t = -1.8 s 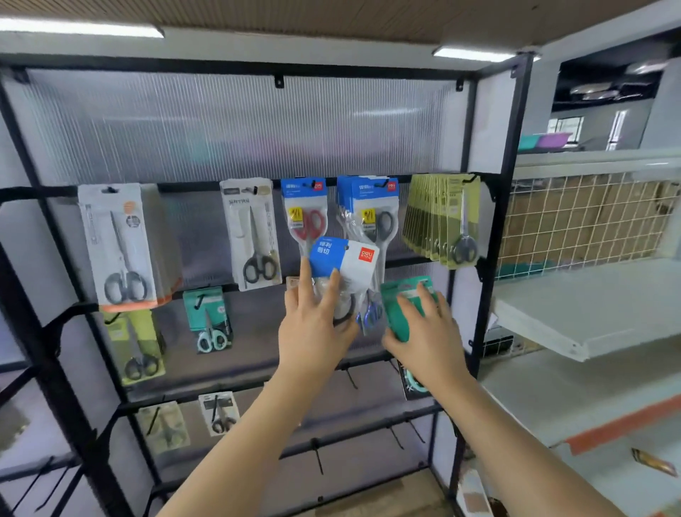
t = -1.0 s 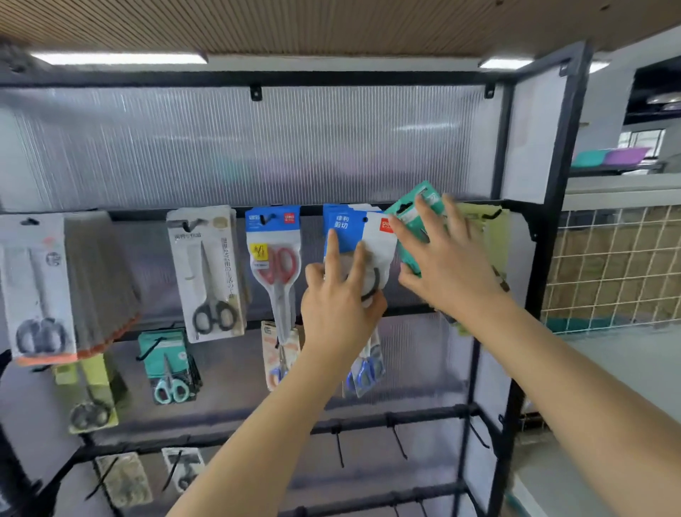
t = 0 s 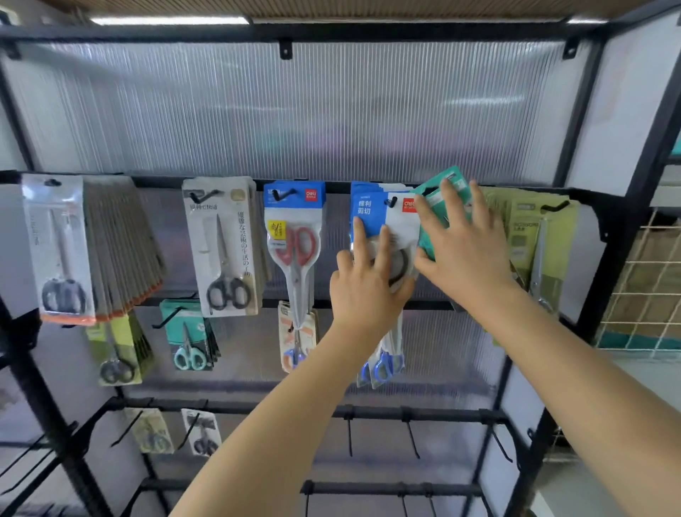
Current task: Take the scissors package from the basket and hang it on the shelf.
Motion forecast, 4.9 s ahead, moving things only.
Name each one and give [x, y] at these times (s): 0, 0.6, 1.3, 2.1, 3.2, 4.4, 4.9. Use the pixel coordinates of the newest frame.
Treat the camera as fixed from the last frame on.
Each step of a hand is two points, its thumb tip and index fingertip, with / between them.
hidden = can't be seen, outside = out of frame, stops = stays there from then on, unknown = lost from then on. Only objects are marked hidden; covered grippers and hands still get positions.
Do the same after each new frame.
blue and white scissors package: [387, 243] [390, 269] [390, 269] [390, 269] [390, 269] [390, 269] hidden
teal scissors package: [452, 222] [316, 362] outside [116, 379] [169, 336] [147, 352] hidden
left hand: [413, 275]/[380, 239] [290, 403]/[284, 365] [41, 450]/[47, 443] [129, 380]/[132, 387] [164, 342]/[169, 355] outside outside
right hand: [427, 252]/[431, 199] [312, 370]/[329, 311] [10, 425]/[44, 357] [159, 331]/[167, 329] [195, 310]/[199, 308] outside unknown

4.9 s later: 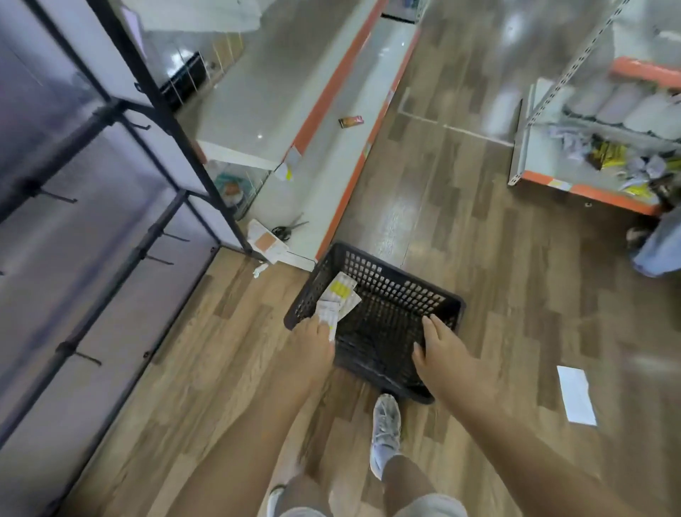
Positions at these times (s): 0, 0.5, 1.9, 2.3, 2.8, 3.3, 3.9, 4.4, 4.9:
white package of black scissors: [328, 314] [328, 314] [323, 317] [336, 314] [345, 320] [344, 326] [354, 326] [356, 314] [350, 284]
cream package of light blue scissors: [339, 289] [339, 289] [353, 303] [372, 312] [378, 320] [378, 319] [379, 319] [379, 317] [385, 280]
left hand: [332, 350]/[322, 342] [347, 316]/[337, 304] [326, 309]/[319, 308] [339, 311]/[336, 311] [342, 309]/[338, 299] [343, 315]/[360, 326] [341, 320]/[364, 309] [360, 323]/[360, 299] [362, 292]/[344, 267]
right hand: [415, 341]/[426, 312] [376, 341]/[378, 321] [358, 301]/[358, 301] [381, 301]/[378, 296] [370, 318]/[386, 309] [366, 324]/[385, 309] [369, 320]/[387, 310] [369, 316]/[386, 306] [373, 292]/[390, 275]

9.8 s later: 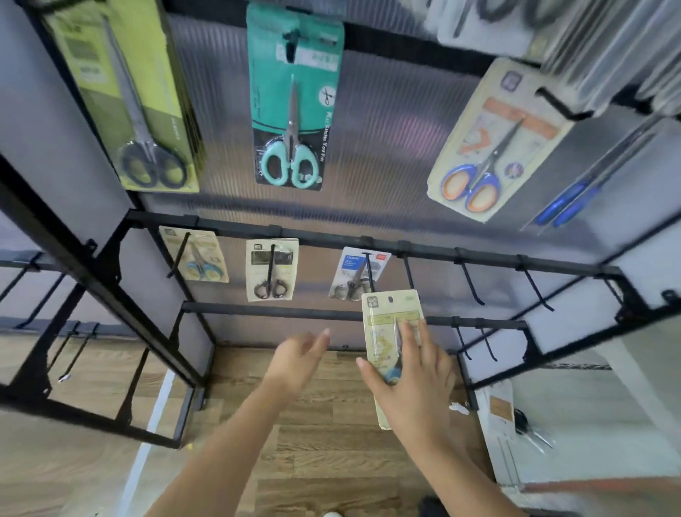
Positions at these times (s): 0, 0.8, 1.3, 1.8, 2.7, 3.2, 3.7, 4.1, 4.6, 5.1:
cream package of light blue scissors: [396, 350] outside outside [447, 381] [420, 325] [418, 323] [407, 293] [410, 281] hidden hidden
left hand: [328, 333]/[322, 347] outside [492, 494]/[479, 508] [411, 368]/[404, 381] [390, 328]/[384, 334] [393, 326]/[386, 331] [385, 294]/[377, 298] [378, 310]/[367, 306] outside outside
right hand: [360, 360]/[402, 319] [576, 499]/[574, 412] [556, 420]/[553, 426] [464, 324]/[463, 326] [440, 293]/[435, 296] [438, 294]/[435, 297] [427, 266]/[423, 269] [445, 306]/[445, 286] outside outside

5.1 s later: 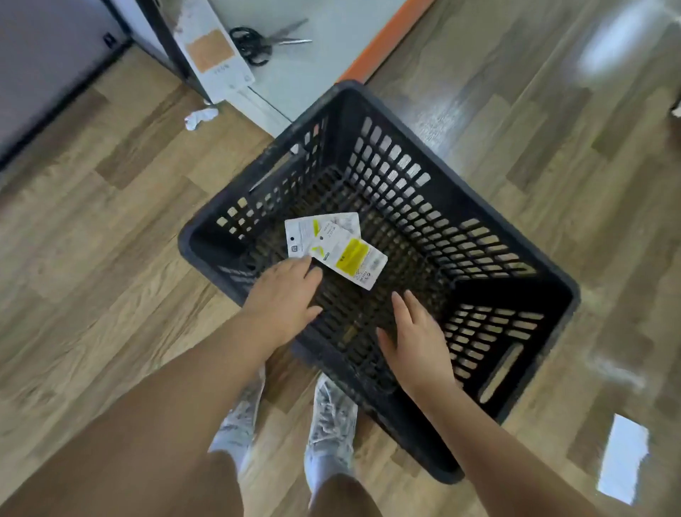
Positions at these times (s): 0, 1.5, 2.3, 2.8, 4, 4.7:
white package of black scissors: [317, 231] [323, 236] [334, 233] [330, 233] [312, 88] hidden
cream package of light blue scissors: [349, 256] [365, 257] [362, 249] [362, 249] [465, 131] hidden
left hand: [324, 302]/[320, 261] [355, 204]/[339, 220] [358, 241]/[322, 209] [354, 245]/[325, 209] [351, 145]/[292, 41] unknown
right hand: [380, 325]/[396, 289] [379, 245]/[369, 255] [342, 275]/[365, 245] [343, 273]/[364, 255] [411, 195]/[485, 107] unknown

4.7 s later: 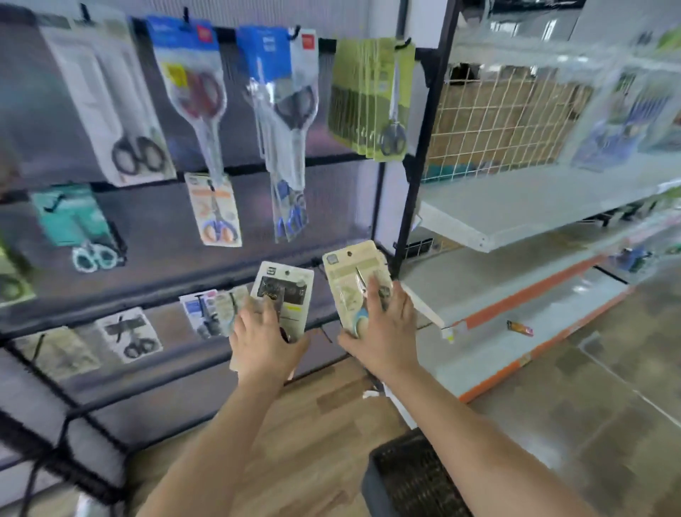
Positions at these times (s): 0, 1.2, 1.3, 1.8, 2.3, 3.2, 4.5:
white package of black scissors: [277, 309] [153, 398] [151, 396] [163, 374] [171, 378] [169, 383] [126, 382]
cream package of light blue scissors: [360, 290] [289, 350] [278, 344] [254, 335] [245, 326] [239, 311] [231, 299]
left hand: [307, 329]/[265, 294] [192, 402]/[137, 389] [189, 400]/[134, 389] [191, 386]/[146, 369] [196, 390]/[159, 373] [187, 401]/[155, 377] [149, 385]/[102, 383]
right hand: [340, 328]/[373, 273] [273, 403]/[298, 348] [266, 394]/[287, 340] [245, 368]/[262, 326] [236, 359]/[250, 325] [227, 340]/[241, 310] [134, 342]/[131, 344]

